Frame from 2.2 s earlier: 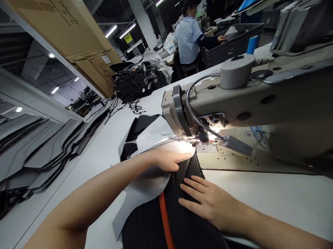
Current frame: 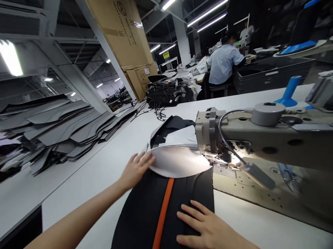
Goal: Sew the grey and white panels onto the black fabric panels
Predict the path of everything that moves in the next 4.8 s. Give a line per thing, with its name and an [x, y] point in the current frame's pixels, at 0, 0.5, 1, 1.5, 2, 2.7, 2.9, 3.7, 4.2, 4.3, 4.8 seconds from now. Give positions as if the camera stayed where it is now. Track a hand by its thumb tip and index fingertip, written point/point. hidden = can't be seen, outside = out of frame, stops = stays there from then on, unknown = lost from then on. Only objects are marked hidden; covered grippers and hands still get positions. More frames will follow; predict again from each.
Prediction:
black fabric panel with orange stripe: [174, 204] [178, 226] [158, 141] [163, 136] [209, 190] [210, 192] [210, 192] [210, 192] [207, 212] [207, 212] [214, 213]
grey and white fabric panel: [178, 156] [176, 171] [172, 181] [171, 173] [175, 180] [176, 183] [175, 184] [175, 184] [177, 183] [177, 183] [182, 186]
left hand: [141, 165]/[154, 159] [146, 205]/[151, 216] [169, 247]/outside [180, 145]/[177, 149] [208, 169]/[208, 170] [205, 176]/[211, 168] [208, 176]/[212, 166] [208, 172]/[210, 165] [209, 175]/[209, 163] [209, 175]/[209, 163] [211, 171]/[208, 166]

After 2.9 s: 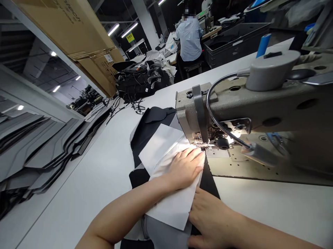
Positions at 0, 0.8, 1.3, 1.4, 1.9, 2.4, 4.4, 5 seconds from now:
black fabric panel with orange stripe: [209, 187] [209, 186] [211, 210] [211, 208] [218, 207] [210, 237] hidden hidden
grey and white fabric panel: [169, 190] [170, 190] [171, 187] [171, 186] [178, 187] [171, 179] hidden hidden
left hand: [203, 167]/[205, 154] [202, 163]/[203, 153] [204, 165]/[201, 152] [203, 165]/[201, 152] [205, 160]/[200, 155] [197, 181]/[200, 157] unknown
right hand: [190, 248]/[169, 222] [189, 247]/[170, 222] [213, 168]/[204, 161] [213, 163]/[204, 155] [215, 162]/[206, 155] [213, 216]/[202, 216] unknown

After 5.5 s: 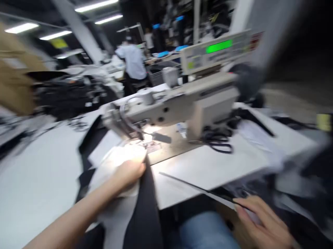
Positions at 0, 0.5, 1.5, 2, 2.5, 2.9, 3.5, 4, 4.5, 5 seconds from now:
black fabric panel with orange stripe: [143, 211] [145, 187] [138, 180] [136, 202] [137, 204] [135, 213] [144, 203] [136, 212] [133, 218] [127, 221]
grey and white fabric panel: [117, 176] [115, 182] [113, 177] [109, 175] [109, 177] [107, 177] [116, 183] [118, 175] [114, 174] [114, 172]
long thin black and white strip: [203, 190] [159, 186] [146, 199] [150, 196] [151, 196] [152, 206] hidden hidden hidden hidden
left hand: [140, 165]/[143, 167] [163, 235]/[158, 219] [141, 227]/[123, 229] [137, 179]/[140, 162] [133, 181]/[138, 159] [132, 184]/[139, 158] [135, 169]/[146, 157] [135, 172]/[142, 157] [136, 187]/[138, 162] [132, 180]/[140, 163]
right hand: [237, 206]/[233, 202] [169, 210]/[163, 205] [140, 193]/[141, 167] [145, 183]/[142, 168] [152, 176]/[145, 175] [149, 195]/[137, 189] [149, 194]/[137, 187] [144, 207]/[133, 192] [145, 214]/[135, 193] [145, 213]/[135, 196]

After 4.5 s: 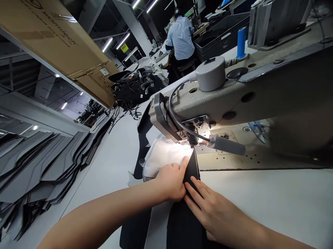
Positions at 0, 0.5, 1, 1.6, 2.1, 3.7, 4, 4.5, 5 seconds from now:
black fabric panel with orange stripe: [182, 221] [176, 222] [173, 209] [163, 209] [170, 214] [149, 201] [165, 203] [151, 196] [146, 182]
grey and white fabric panel: [162, 165] [162, 163] [165, 155] [164, 154] [165, 157] [169, 154] [168, 150] [175, 158] [174, 154]
left hand: [183, 186]/[186, 157] [179, 177]/[188, 160] [186, 159]/[195, 155] [183, 168]/[186, 157] [185, 163]/[186, 165] [185, 160]/[188, 162] [176, 161]/[174, 164] [174, 157]/[176, 159] [184, 156]/[189, 153]
right hand: [195, 222]/[184, 194] [195, 222]/[184, 198] [194, 196]/[184, 183] [174, 197]/[176, 190] [183, 196]/[173, 186] [201, 175]/[186, 166] [188, 177]/[180, 176] [188, 176]/[183, 178] [203, 183]/[191, 180]

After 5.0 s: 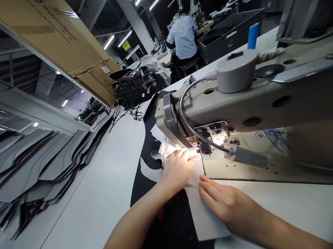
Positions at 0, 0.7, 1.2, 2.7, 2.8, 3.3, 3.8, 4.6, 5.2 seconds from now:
black fabric panel with orange stripe: [148, 190] [149, 174] [148, 175] [154, 169] [154, 170] [153, 163] [154, 163] [155, 157] [155, 151]
grey and white fabric panel: [180, 159] [178, 153] [176, 152] [180, 153] [179, 153] [173, 147] [174, 147] [168, 135] [169, 123]
long thin black and white strip: hidden hidden hidden [161, 228] [160, 229] [161, 223] [150, 224] [155, 216] [154, 214]
left hand: [190, 162]/[196, 158] [190, 173]/[197, 163] [193, 173]/[199, 164] [196, 175]/[204, 167] [196, 178]/[205, 172] [195, 167]/[205, 167] [191, 173]/[198, 170] [192, 165]/[200, 166] [196, 162]/[198, 160]
right hand: [214, 195]/[199, 190] [212, 186]/[210, 190] [201, 181]/[201, 188] [200, 196]/[192, 191] [200, 195]/[192, 190] [204, 186]/[192, 178] [185, 208]/[178, 194] [189, 199]/[181, 189] [181, 200]/[178, 180]

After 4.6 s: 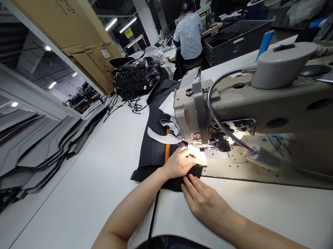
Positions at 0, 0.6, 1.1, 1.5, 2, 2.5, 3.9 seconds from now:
black fabric panel with orange stripe: [156, 151] [156, 145] [155, 140] [155, 142] [153, 141] [120, 134] [120, 178]
grey and white fabric panel: [172, 130] [173, 118] [175, 109] [175, 109] [175, 107] [116, 165] [130, 220]
long thin black and white strip: [155, 211] [153, 208] [154, 207] [156, 210] [161, 200] hidden hidden
left hand: [194, 162]/[203, 164] [198, 159]/[199, 157] [197, 150]/[198, 150] [183, 136]/[185, 140] [181, 136]/[175, 128] [113, 174]/[109, 168] [190, 156]/[194, 146]
right hand: [189, 195]/[182, 185] [181, 195]/[180, 176] [183, 190]/[180, 170] [187, 197]/[177, 194] [190, 195]/[181, 194] [189, 207]/[182, 207] [195, 186]/[184, 175]

